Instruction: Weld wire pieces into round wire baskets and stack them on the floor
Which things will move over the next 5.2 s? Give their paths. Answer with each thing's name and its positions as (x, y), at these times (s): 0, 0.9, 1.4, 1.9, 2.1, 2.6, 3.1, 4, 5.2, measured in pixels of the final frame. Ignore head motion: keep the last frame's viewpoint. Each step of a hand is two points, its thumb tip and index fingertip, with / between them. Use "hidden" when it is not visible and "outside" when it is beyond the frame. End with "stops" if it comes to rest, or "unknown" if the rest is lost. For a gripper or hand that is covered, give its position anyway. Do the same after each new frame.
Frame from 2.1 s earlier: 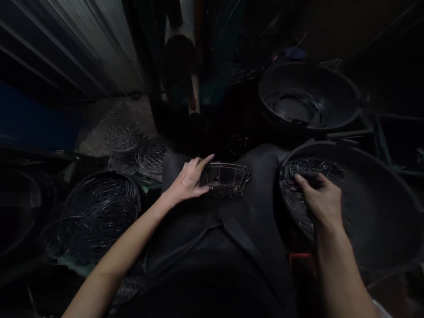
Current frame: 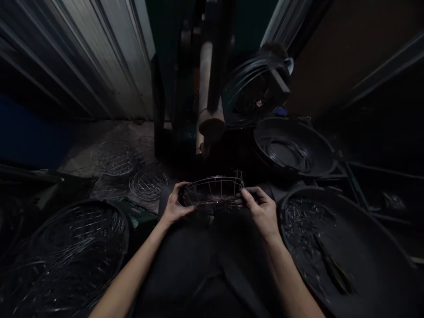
round wire basket: (212, 192) (217, 184) (208, 176) (205, 168) (204, 168) (203, 166) (214, 184) (222, 207) (211, 185)
small bent wire piece: (242, 185) (218, 176) (207, 168) (205, 162) (206, 161) (205, 163) hidden hidden hidden
left hand: (194, 202)/(187, 185) (208, 196)/(202, 171) (200, 188)/(192, 164) (199, 181)/(192, 159) (199, 180)/(192, 158) (198, 177)/(191, 156) (207, 196)/(200, 168) (207, 214)/(203, 184) (198, 195)/(198, 175)
right hand: (241, 190)/(241, 193) (219, 181)/(218, 183) (208, 173)/(208, 176) (206, 167)/(207, 169) (206, 165)/(206, 168) (207, 165)/(206, 167) (294, 202)/(294, 198) (284, 232)/(285, 228) (220, 182)/(220, 185)

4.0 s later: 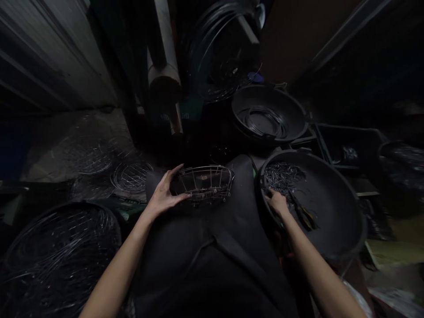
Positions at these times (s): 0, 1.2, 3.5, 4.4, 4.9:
round wire basket: (204, 184) (188, 164) (203, 184) (191, 164) (180, 159)
small bent wire piece: hidden hidden hidden (201, 156) (182, 148)
left hand: (190, 193)/(182, 165) (178, 176)/(173, 156) (194, 195)/(185, 164) (182, 177)/(179, 153) (172, 172)/(166, 151)
right hand: (265, 195)/(266, 191) (196, 159)/(197, 162) unknown

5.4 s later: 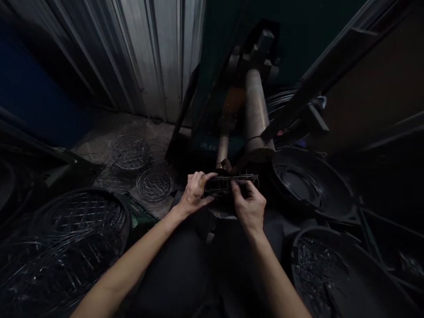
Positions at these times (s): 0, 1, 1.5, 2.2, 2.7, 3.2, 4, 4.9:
round wire basket: (227, 185) (239, 215) (234, 227) (240, 203) (230, 192) (228, 183) (229, 179) (235, 228)
small bent wire piece: hidden hidden hidden (265, 219) (234, 188) (230, 179) hidden hidden
left hand: (212, 193)/(215, 175) (222, 220)/(229, 195) (213, 231)/(212, 204) (220, 208)/(230, 189) (213, 199)/(218, 180) (211, 189)/(216, 172) (210, 187)/(215, 169) (217, 228)/(222, 203)
right hand: (232, 183)/(232, 186) (314, 261)/(317, 263) (303, 285)/(304, 286) (273, 226)/(267, 225) (234, 192)/(234, 196) (230, 183)/(230, 186) (242, 191)/(243, 183) unknown

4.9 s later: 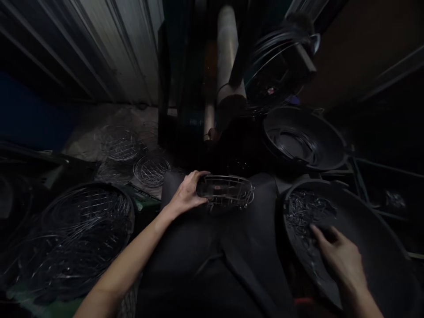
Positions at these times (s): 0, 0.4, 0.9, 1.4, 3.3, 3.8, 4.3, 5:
round wire basket: (225, 192) (221, 169) (211, 158) (209, 154) (223, 192) (221, 171) (213, 162) (209, 158)
small bent wire piece: hidden (228, 166) (215, 152) (214, 147) hidden hidden hidden hidden
small bent wire piece: hidden hidden hidden hidden hidden (268, 191) (222, 157) (215, 152)
left hand: (209, 195)/(210, 172) (207, 177)/(214, 158) (198, 167)/(203, 148) (199, 163)/(202, 144) (207, 195)/(202, 171) (210, 180)/(217, 158) (200, 172)/(203, 152) (197, 168)/(198, 148)

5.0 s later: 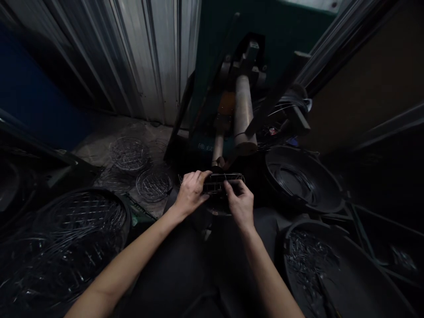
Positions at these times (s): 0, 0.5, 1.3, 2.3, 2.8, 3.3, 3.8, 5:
round wire basket: (219, 184) (219, 181) (218, 180) (219, 174) (227, 218) (227, 217) (232, 202) (219, 180)
small bent wire piece: hidden hidden hidden hidden hidden hidden (250, 208) (224, 177)
left hand: (205, 191)/(210, 173) (206, 189)/(211, 172) (205, 188)/(209, 171) (205, 181)/(208, 166) (229, 222)/(244, 201) (211, 221)/(217, 193) (215, 206)/(226, 186) (207, 187)/(213, 169)
right hand: (226, 182)/(225, 185) (227, 179)/(226, 184) (226, 179)/(226, 184) (228, 180)/(229, 178) (293, 281)/(292, 279) (312, 291)/(316, 299) (251, 211)/(251, 216) (223, 181)/(223, 185)

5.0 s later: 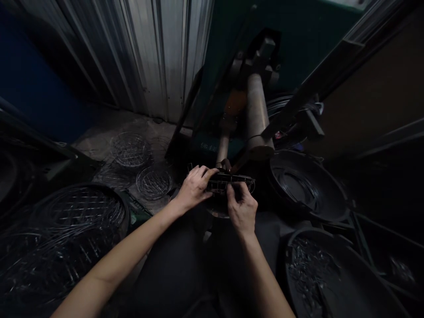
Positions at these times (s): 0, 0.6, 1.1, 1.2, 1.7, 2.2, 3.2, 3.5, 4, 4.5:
round wire basket: (224, 184) (224, 181) (226, 179) (229, 198) (233, 226) (231, 225) (231, 202) (229, 191) (232, 184) (232, 179)
small bent wire piece: hidden hidden hidden hidden hidden hidden (234, 199) (231, 189) (232, 183) (232, 178)
left hand: (211, 189)/(218, 171) (211, 185)/(219, 168) (209, 185)/(218, 168) (214, 200)/(222, 180) (206, 221)/(204, 188) (212, 230)/(211, 191) (210, 205)/(227, 188) (208, 193)/(225, 178) (213, 188)/(226, 172) (214, 183)/(225, 168)
right hand: (230, 185)/(228, 189) (229, 183)/(227, 186) (241, 195)/(241, 191) (293, 240)/(294, 236) (290, 287)/(290, 291) (293, 278)/(290, 272) (235, 205)/(231, 207) (231, 194)/(228, 197) (232, 188)/(228, 189) (232, 183)/(229, 185)

